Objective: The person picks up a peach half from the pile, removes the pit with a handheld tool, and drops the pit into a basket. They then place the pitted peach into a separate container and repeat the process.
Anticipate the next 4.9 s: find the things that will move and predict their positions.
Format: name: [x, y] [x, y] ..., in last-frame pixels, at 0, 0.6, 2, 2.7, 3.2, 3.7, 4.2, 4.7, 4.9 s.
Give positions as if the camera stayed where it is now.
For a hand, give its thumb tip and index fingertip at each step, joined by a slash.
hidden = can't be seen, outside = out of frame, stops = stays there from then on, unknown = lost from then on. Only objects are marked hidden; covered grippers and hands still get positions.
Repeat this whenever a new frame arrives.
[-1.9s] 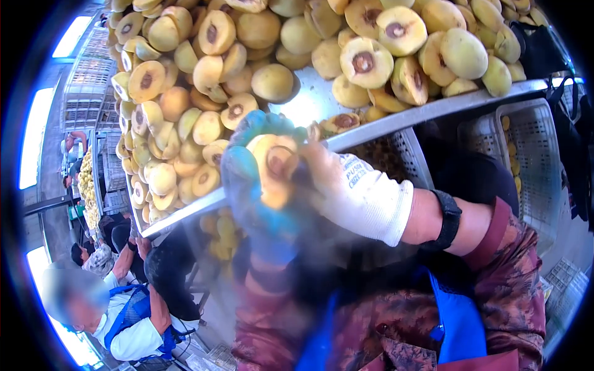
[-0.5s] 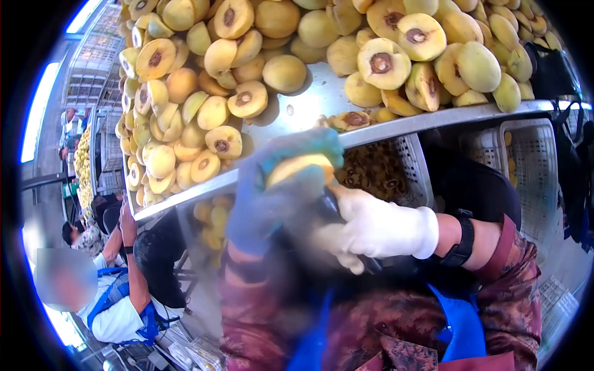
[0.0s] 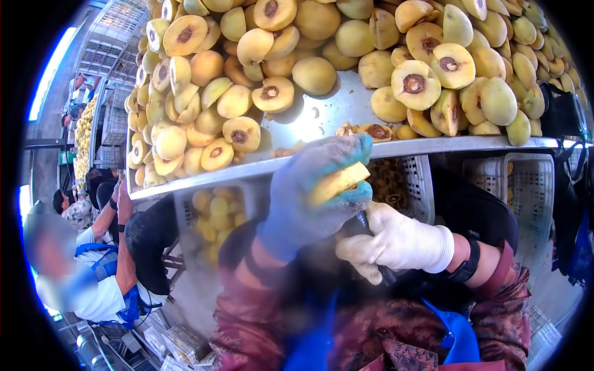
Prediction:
black-handled pitting tool: [369, 239] [371, 258] [362, 191] [348, 175] [348, 168] [349, 166] [337, 193] [352, 218] [346, 214]
yellow peach half: [338, 184] [342, 202] hidden hidden hidden hidden hidden hidden hidden
yellow peach half: [241, 134] [241, 134] [241, 134] [273, 135] [327, 140] [337, 154] [329, 167] [368, 175] [378, 173]
left hand: [364, 197]/[356, 152] [371, 229]/[375, 191] [194, 180]/[170, 155] [273, 140]/[268, 112] [279, 116]/[317, 99] [302, 139]/[320, 105] [317, 159]/[296, 124] [339, 172]/[348, 133] [354, 168]/[363, 136]
right hand: [339, 252]/[331, 225] [348, 279]/[359, 279] [367, 202]/[367, 186] [338, 198]/[340, 167] [335, 191]/[349, 158] [342, 183]/[355, 155] [335, 216]/[337, 183] [340, 241]/[337, 209] [340, 235]/[338, 199]

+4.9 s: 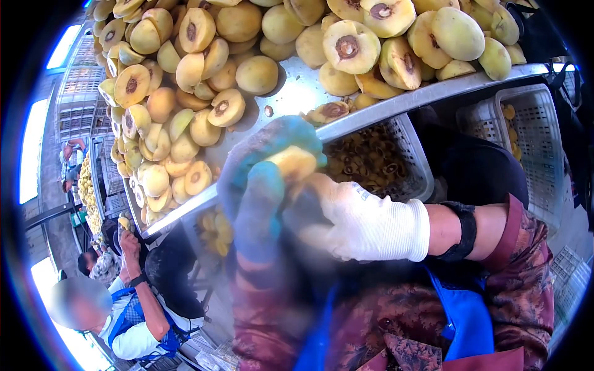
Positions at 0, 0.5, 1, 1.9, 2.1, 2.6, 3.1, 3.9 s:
black-handled pitting tool: [310, 208] [328, 217] [329, 205] [335, 233] [332, 231] [326, 251] [315, 222] hidden
yellow peach half: [291, 167] [305, 172] [286, 163] [295, 185] [295, 182] [287, 200] [272, 164] hidden
left hand: [266, 171]/[286, 127] [295, 165]/[308, 137] [297, 169]/[302, 125] [318, 198]/[324, 163] [318, 191]/[320, 158] [310, 215]/[327, 171] [249, 158]/[272, 124] [214, 151]/[191, 116]
right hand: [306, 232]/[301, 194] [307, 241]/[303, 229] [309, 238]/[316, 224] [313, 261]/[319, 245] [312, 262]/[319, 245] [315, 283]/[335, 279] [293, 252]/[303, 240] [343, 201]/[336, 191]

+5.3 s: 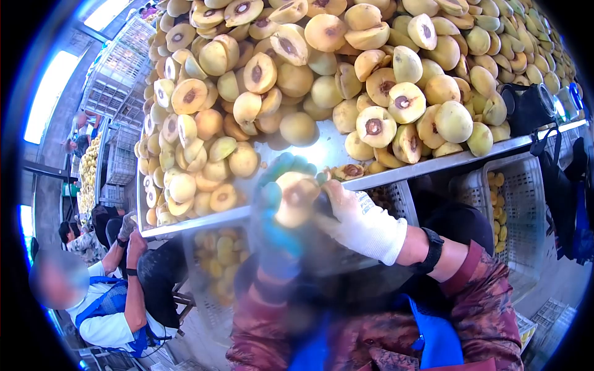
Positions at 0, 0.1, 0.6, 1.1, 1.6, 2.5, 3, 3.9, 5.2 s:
black-handled pitting tool: [324, 204] [322, 204] [318, 218] [322, 233] [337, 247] [341, 256] [333, 226] hidden [328, 206]
yellow peach half: [295, 198] [296, 198] [303, 203] [320, 209] [327, 215] [327, 218] [323, 206] hidden hidden
yellow peach half: [242, 160] [242, 160] [242, 160] [242, 160] [242, 160] [242, 160] [242, 160] [223, 148] [250, 172]
left hand: [265, 193]/[289, 158] [266, 192]/[289, 159] [280, 201]/[285, 170] [298, 206]/[309, 172] [332, 217]/[346, 202] [305, 206]/[336, 187] [308, 190]/[322, 172] [255, 175]/[251, 145] [221, 156]/[254, 143]
right hand: [316, 219]/[321, 190] [321, 222]/[319, 188] [314, 231]/[317, 206] [320, 251]/[320, 224] [329, 265]/[329, 254] [326, 273]/[337, 277] [341, 233]/[334, 212] [357, 226]/[353, 222] [319, 224]/[320, 198]

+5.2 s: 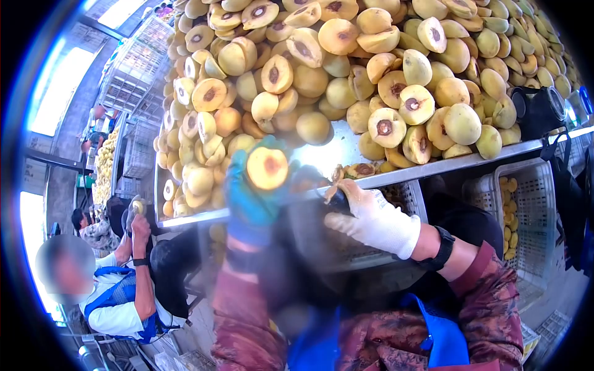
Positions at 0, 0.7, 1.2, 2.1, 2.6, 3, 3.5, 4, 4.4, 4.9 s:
black-handled pitting tool: [338, 201] [331, 202] [336, 220] [344, 227] [353, 239] [340, 218] [334, 192] [329, 205] [324, 206] [324, 214]
yellow peach half: [266, 168] [311, 193] [328, 198] [290, 194] hidden hidden hidden hidden hidden hidden
yellow peach half: [265, 108] [265, 108] [265, 108] [265, 108] [265, 108] [262, 122] [313, 180] [315, 188] [309, 188] [315, 196]
left hand: [239, 152]/[271, 141] [312, 181]/[321, 169] [325, 190]/[331, 176] [264, 175]/[293, 167] [258, 137]/[231, 113] [253, 117]/[257, 105] [297, 167]/[307, 148] [308, 186]/[305, 163] [292, 177]/[300, 157] [315, 189]/[308, 166]
right hand: [328, 219]/[331, 194] [335, 212]/[339, 201] [336, 232]/[338, 207] [354, 229]/[349, 220] [367, 234]/[362, 230] [339, 231]/[340, 214] [330, 204]/[339, 182] [330, 216]/[330, 195] [324, 213]/[324, 196] [322, 226]/[325, 208]

